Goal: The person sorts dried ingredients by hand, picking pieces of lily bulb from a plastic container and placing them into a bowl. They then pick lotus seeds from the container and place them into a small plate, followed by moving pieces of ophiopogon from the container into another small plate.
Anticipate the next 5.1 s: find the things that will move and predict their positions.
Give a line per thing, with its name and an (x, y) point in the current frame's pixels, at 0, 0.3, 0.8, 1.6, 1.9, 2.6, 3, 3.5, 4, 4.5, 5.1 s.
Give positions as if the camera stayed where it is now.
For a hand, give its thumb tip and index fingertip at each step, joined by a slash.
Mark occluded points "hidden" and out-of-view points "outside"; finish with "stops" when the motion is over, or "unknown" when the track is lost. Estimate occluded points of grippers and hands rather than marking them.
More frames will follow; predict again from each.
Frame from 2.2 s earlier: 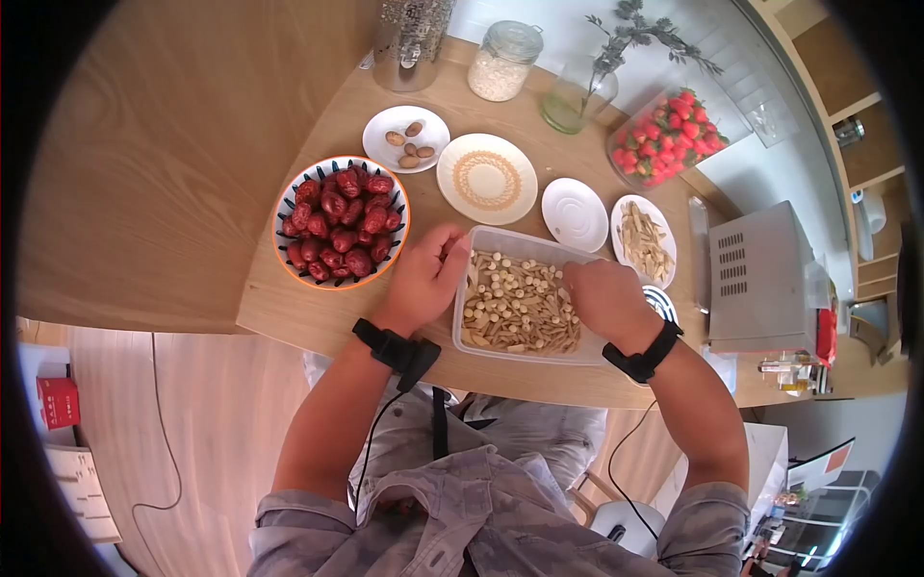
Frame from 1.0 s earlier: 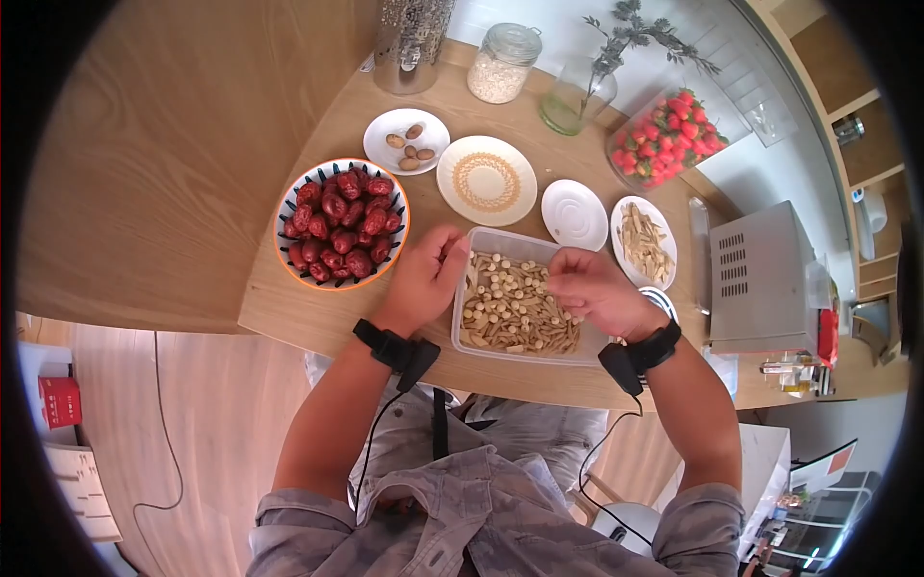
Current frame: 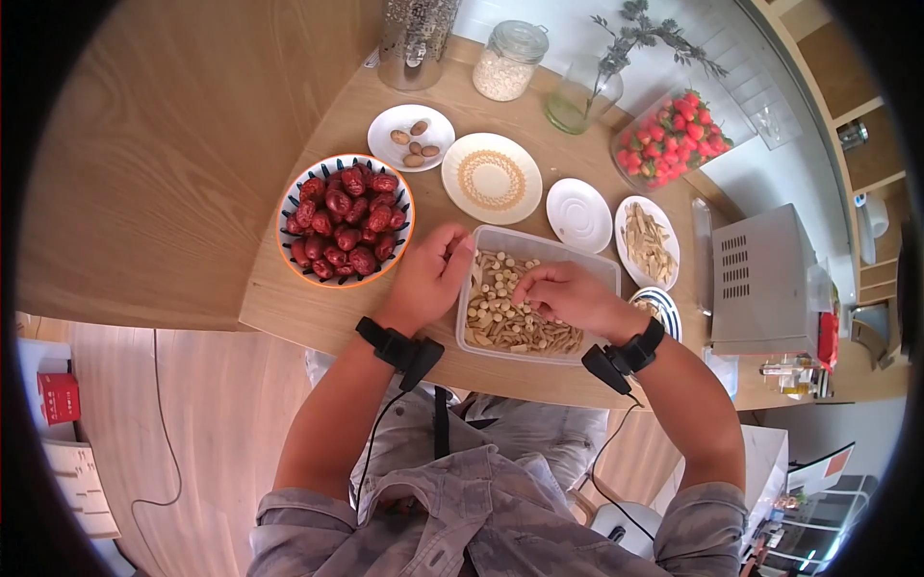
bunch of pale dried lily bulb slices: hidden hidden (506, 288) (490, 281) (485, 279) hidden hidden (655, 283) (669, 332) hidden hidden
right hand: (524, 296)/(514, 301) (519, 309)/(523, 305) (516, 286)/(510, 287) (479, 280)/(494, 279) (498, 279)/(507, 286) (493, 295)/(496, 295) (491, 293)/(496, 293) (647, 300)/(649, 287) (672, 339)/(676, 330) (568, 332)/(566, 326) (510, 312)/(501, 306)

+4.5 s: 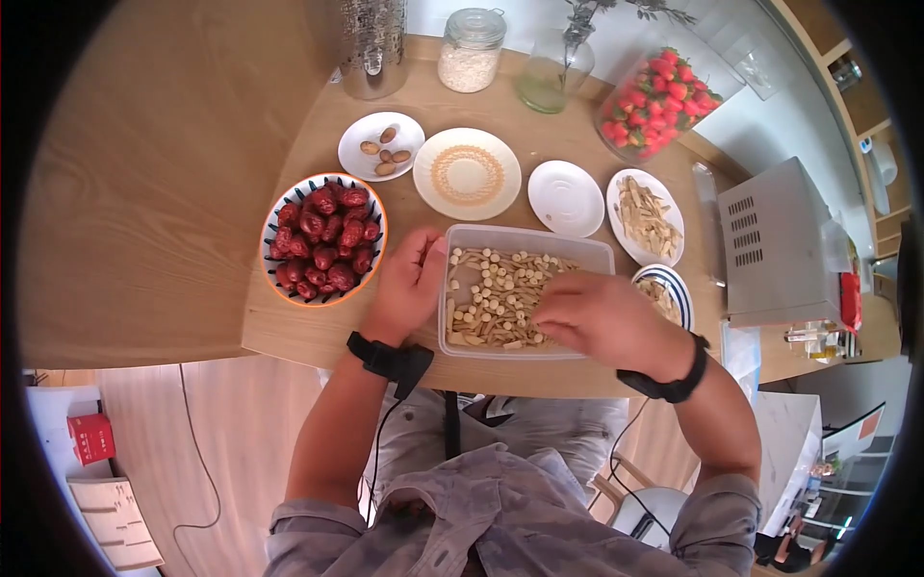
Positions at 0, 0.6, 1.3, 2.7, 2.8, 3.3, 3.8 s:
bunch of pale dried lily bulb slices: hidden hidden (462, 336) hidden hidden (461, 301) (460, 295)
right hand: (551, 328)/(548, 321) (496, 310)/(487, 305) (476, 339)/(470, 329) (450, 317)/(474, 324) (449, 318)/(470, 328) (448, 318)/(464, 329) (450, 312)/(464, 323)

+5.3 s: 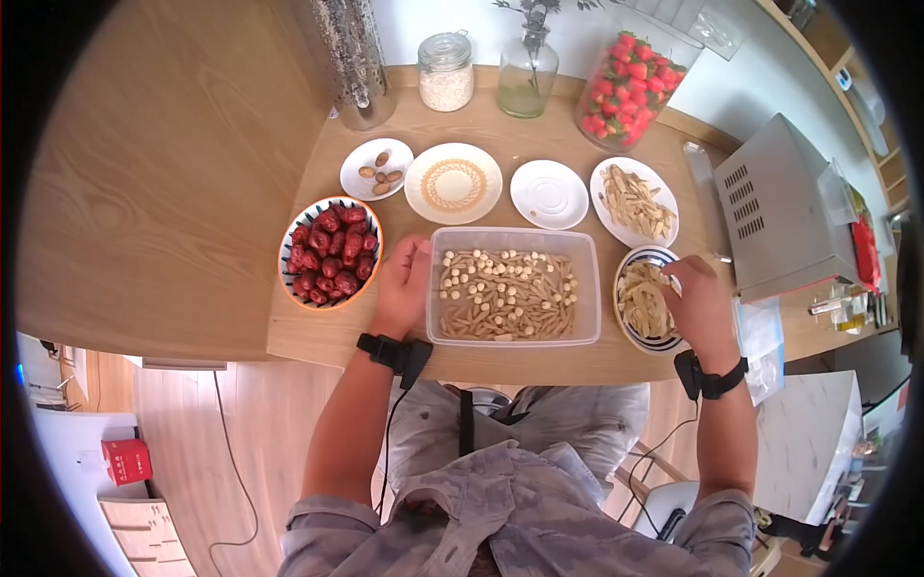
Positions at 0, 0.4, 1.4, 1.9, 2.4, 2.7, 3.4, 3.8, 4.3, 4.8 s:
left hand: (425, 245)/(433, 251) (428, 246)/(430, 253) (432, 248)/(435, 255) (433, 248)/(435, 255) (433, 249)/(435, 253) (435, 251)/(436, 255) (447, 262)/(442, 263) stops
right hand: (670, 288)/(671, 273) (558, 268)/(556, 261) (551, 277)/(555, 278) (563, 276)/(569, 280) (565, 275)/(570, 280) (569, 279)/(576, 284) (568, 264)/(573, 267) (571, 277)/(575, 281) (568, 278)/(572, 284) (572, 272)/(577, 276)

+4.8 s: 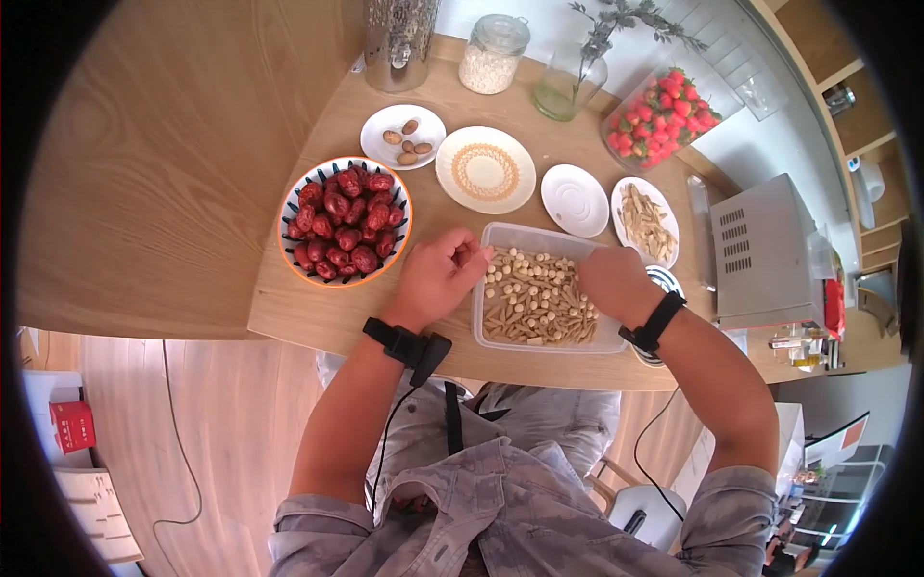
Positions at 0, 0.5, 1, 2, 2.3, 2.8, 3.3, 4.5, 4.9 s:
right hand: (592, 281)/(594, 285) (587, 284)/(587, 290) (589, 286)/(590, 289) (532, 295)/(531, 294) (528, 292)/(529, 292) (534, 294)/(538, 289) (671, 323)/(675, 321) (670, 302)/(671, 294) (665, 315)/(665, 309)

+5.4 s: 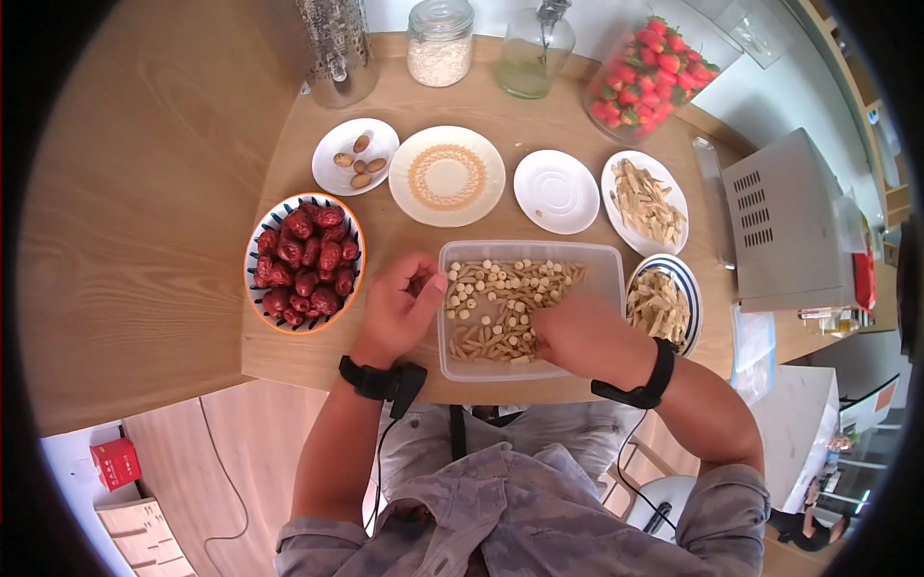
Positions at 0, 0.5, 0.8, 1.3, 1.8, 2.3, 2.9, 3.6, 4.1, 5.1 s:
small pale dried lily bulb piece: (520, 359) (520, 359) (520, 359) (597, 341) (672, 318) hidden hidden hidden hidden hidden
handful of round white lotus seeds: hidden hidden hidden hidden hidden hidden (570, 322) (644, 365) (631, 345) (607, 306)
left hand: (443, 276)/(437, 278) (444, 278)/(439, 278) (444, 277)/(439, 278) (443, 278)/(438, 278) (445, 277)/(438, 279) (444, 277)/(436, 279) (446, 278)/(437, 277) (561, 357)/(556, 352) (615, 324)/(605, 307) (522, 323)/(525, 306)
right hand: (545, 348)/(554, 337) (545, 341)/(543, 335) (543, 340)/(543, 331) (535, 345)/(539, 339) (673, 321)/(675, 314) (537, 342)/(534, 335) (570, 326)/(569, 321) (681, 319)/(670, 329) (662, 313)/(645, 307) (629, 273)/(626, 290)

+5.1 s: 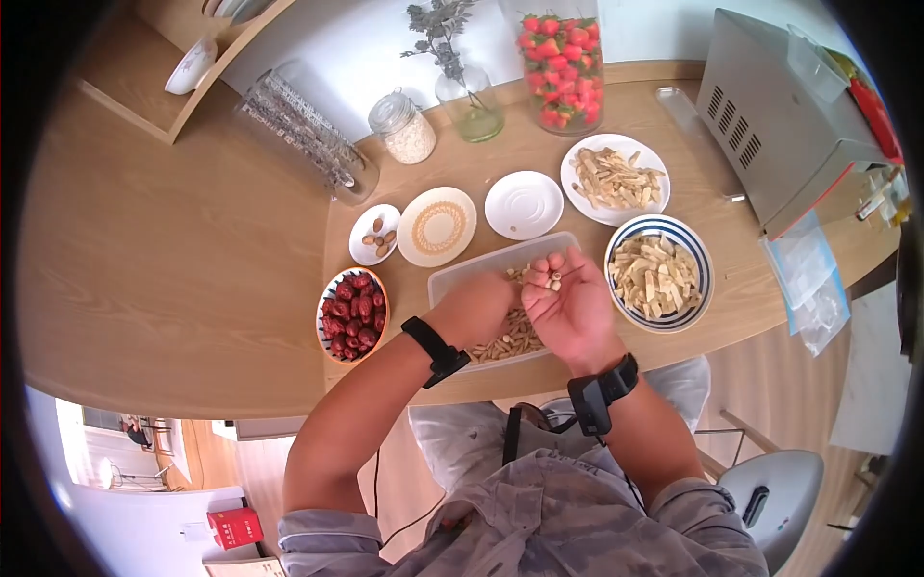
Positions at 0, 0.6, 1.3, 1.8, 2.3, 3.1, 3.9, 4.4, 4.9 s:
left hand: (507, 320)/(507, 306) (506, 265)/(500, 259) (486, 337)/(497, 327) (495, 306)/(495, 290) (482, 329)/(477, 324) (502, 271)/(498, 266) (500, 292)/(497, 285) (485, 311)/(484, 303) (498, 293)/(488, 287)
right hand: (571, 247)/(562, 262) (551, 251)/(537, 258) (549, 252)/(543, 265) (542, 256)/(531, 263) (550, 253)/(540, 262) stops

